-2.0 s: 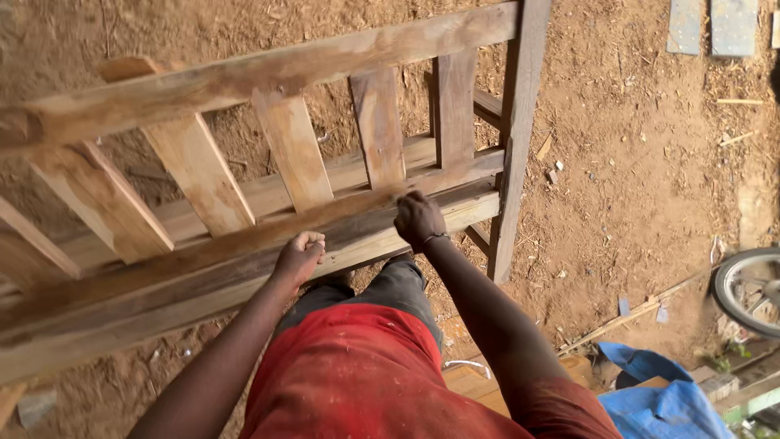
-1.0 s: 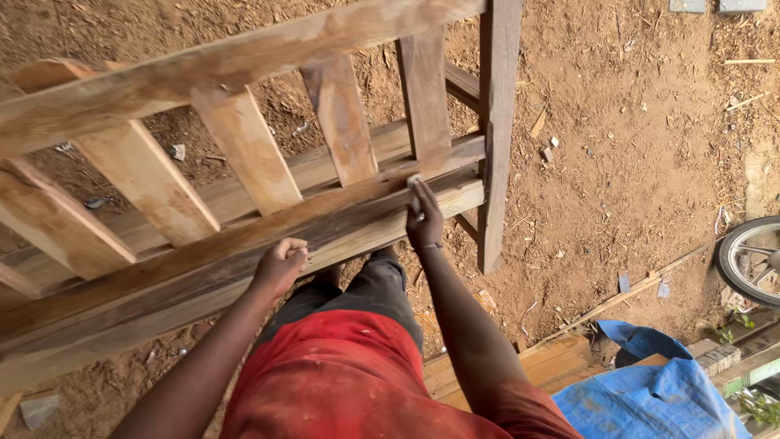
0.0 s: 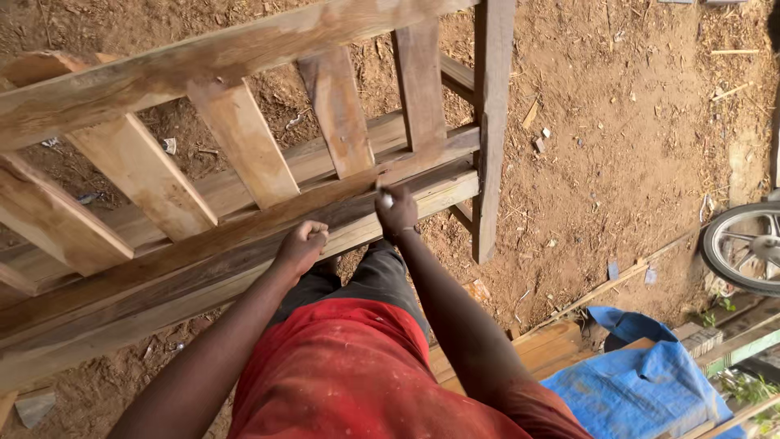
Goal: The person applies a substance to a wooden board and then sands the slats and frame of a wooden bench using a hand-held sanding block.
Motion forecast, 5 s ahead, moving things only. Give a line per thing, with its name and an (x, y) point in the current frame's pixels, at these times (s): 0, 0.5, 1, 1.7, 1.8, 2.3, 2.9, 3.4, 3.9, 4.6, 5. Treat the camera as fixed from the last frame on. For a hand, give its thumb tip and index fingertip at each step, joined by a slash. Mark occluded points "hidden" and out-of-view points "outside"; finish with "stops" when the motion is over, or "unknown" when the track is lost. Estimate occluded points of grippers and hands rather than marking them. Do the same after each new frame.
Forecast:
small flat grey sanding block: (386, 199) (375, 199) (373, 211) (348, 210) (338, 218) (356, 193) (333, 220) (296, 229) (315, 210) (311, 209) (325, 217)
left hand: (325, 233)/(325, 230) (309, 235)/(311, 231) (300, 240)/(303, 235) (293, 255)/(296, 251) (285, 264)/(289, 264) (278, 290)/(281, 287) (212, 294)/(217, 289) (215, 286)/(219, 280) (218, 289)/(223, 278) (195, 296)/(200, 290) (212, 295)/(216, 289)
right hand: (380, 193)/(382, 189) (374, 199)/(374, 185) (361, 206)/(374, 197) (342, 220)/(350, 200) (327, 224)/(339, 201) (344, 192)/(352, 191) (327, 224)/(329, 214) (285, 231)/(299, 221) (312, 211)/(319, 206) (313, 227)/(307, 205) (318, 220)/(321, 209)

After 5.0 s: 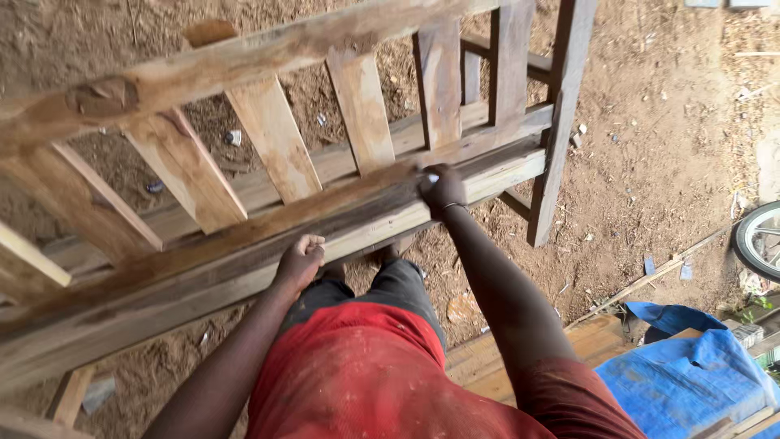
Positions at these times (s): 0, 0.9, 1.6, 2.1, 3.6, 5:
small flat grey sanding block: (429, 178) (413, 176) (428, 164) (427, 221) (411, 173) (490, 224)
left hand: (322, 247)/(323, 244) (336, 229)/(334, 226) (347, 227)/(344, 221) (398, 187)/(401, 158) (380, 231)/(375, 225) (416, 182)/(412, 169)
right hand: (424, 180)/(424, 171) (410, 186)/(413, 164) (417, 171)/(419, 164) (428, 226)/(428, 215) (406, 196)/(409, 162) (486, 226)/(486, 214)

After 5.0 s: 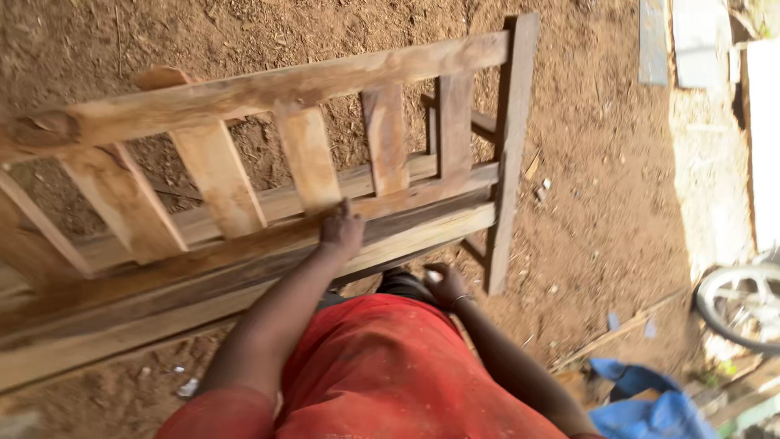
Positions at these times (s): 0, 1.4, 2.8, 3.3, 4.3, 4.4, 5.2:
small flat grey sanding block: (430, 276) (457, 80) (469, 93) (458, 100) (487, 79) (484, 91) (485, 91)
left hand: (354, 232)/(352, 220) (413, 220)/(404, 213) (416, 208)/(408, 203) (414, 206)/(405, 198) (418, 204)/(409, 199) (420, 203)/(411, 199) (413, 212)/(402, 208)
right hand: (426, 278)/(427, 265) (454, 80)/(456, 69) (483, 120)/(465, 103) (464, 112)/(456, 104) (488, 99)/(480, 74) (486, 114)/(481, 87) (484, 97)/(476, 93)

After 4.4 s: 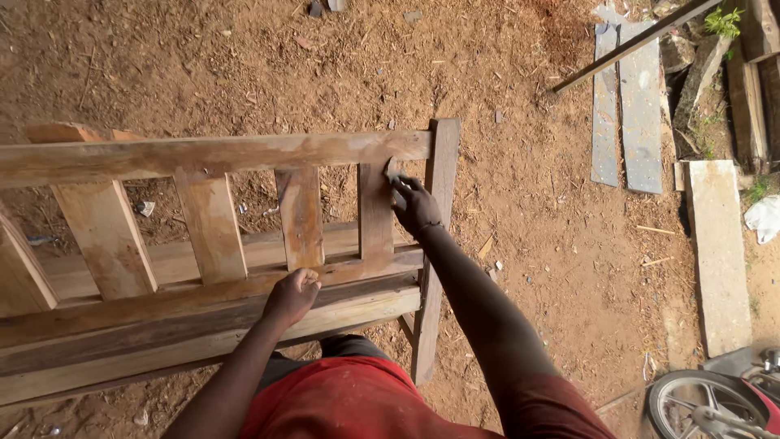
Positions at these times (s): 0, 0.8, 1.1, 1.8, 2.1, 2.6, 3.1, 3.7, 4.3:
small flat grey sanding block: (395, 182) (396, 181) (389, 189) (376, 267) (381, 260) (383, 253) (371, 254) (373, 244) (371, 242)
left hand: (318, 282)/(312, 275) (307, 291)/(301, 284) (309, 300)/(302, 293) (308, 298)/(303, 289) (298, 304)/(295, 294) (301, 299)/(299, 289) (305, 300)/(303, 292) (285, 298)/(281, 278) (287, 282)/(273, 250)
right hand: (394, 203)/(392, 177) (394, 187)/(389, 181) (391, 196)/(386, 193) (372, 283)/(375, 265) (374, 263)/(378, 255) (383, 268)/(379, 256) (365, 260)/(369, 257) (368, 246)/(374, 243) (362, 237)/(374, 235)

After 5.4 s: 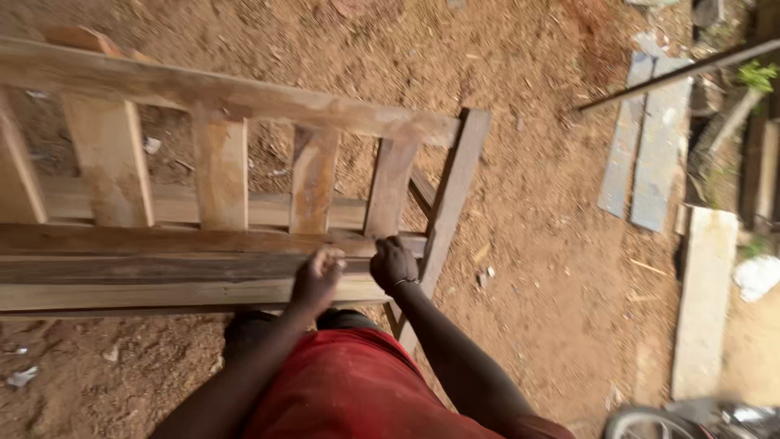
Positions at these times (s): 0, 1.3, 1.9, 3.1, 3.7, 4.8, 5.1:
small flat grey sanding block: (380, 244) (383, 176) (387, 186) (342, 255) (321, 217) (322, 240) (299, 278)
left hand: (338, 256)/(335, 251) (333, 254)/(329, 248) (306, 250)/(305, 249) (283, 265)/(280, 265) (233, 297)/(231, 299) (99, 320)/(94, 312) (108, 323)/(105, 319)
right hand: (377, 247)/(373, 237) (392, 192)/(387, 172) (388, 190)/(384, 185) (342, 262)/(335, 241) (329, 248)/(316, 220) (317, 247)/(319, 234) (297, 273)/(299, 253)

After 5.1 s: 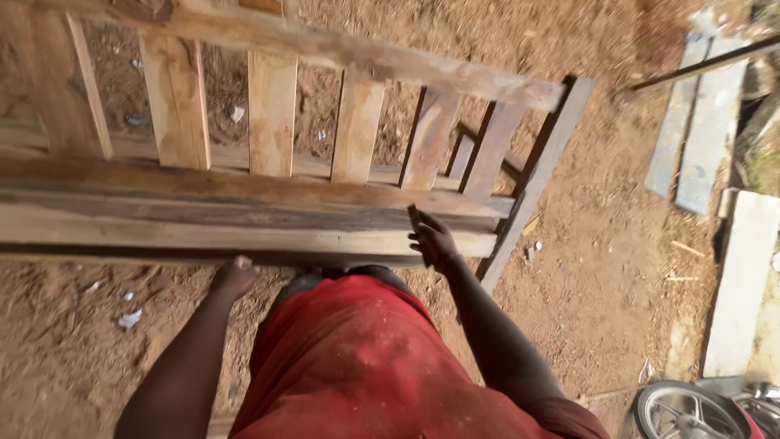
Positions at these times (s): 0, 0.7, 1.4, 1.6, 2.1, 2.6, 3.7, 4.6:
small flat grey sanding block: (418, 229) (377, 199) (353, 181) (361, 136) (344, 111) (329, 123) (333, 150) (327, 162)
left hand: (258, 268)/(250, 267) (248, 284)/(228, 268) (150, 239)/(141, 233) (172, 241)/(165, 234) (224, 274)/(218, 274) (222, 259)/(214, 257) (214, 247)/(207, 245) (305, 128)/(306, 105)
right hand: (418, 224)/(415, 208) (376, 207)/(374, 199) (355, 171)/(356, 159) (357, 146)/(355, 122) (360, 149)/(341, 121) (325, 132)/(327, 118) (338, 156)/(321, 142) (328, 172)/(326, 162)

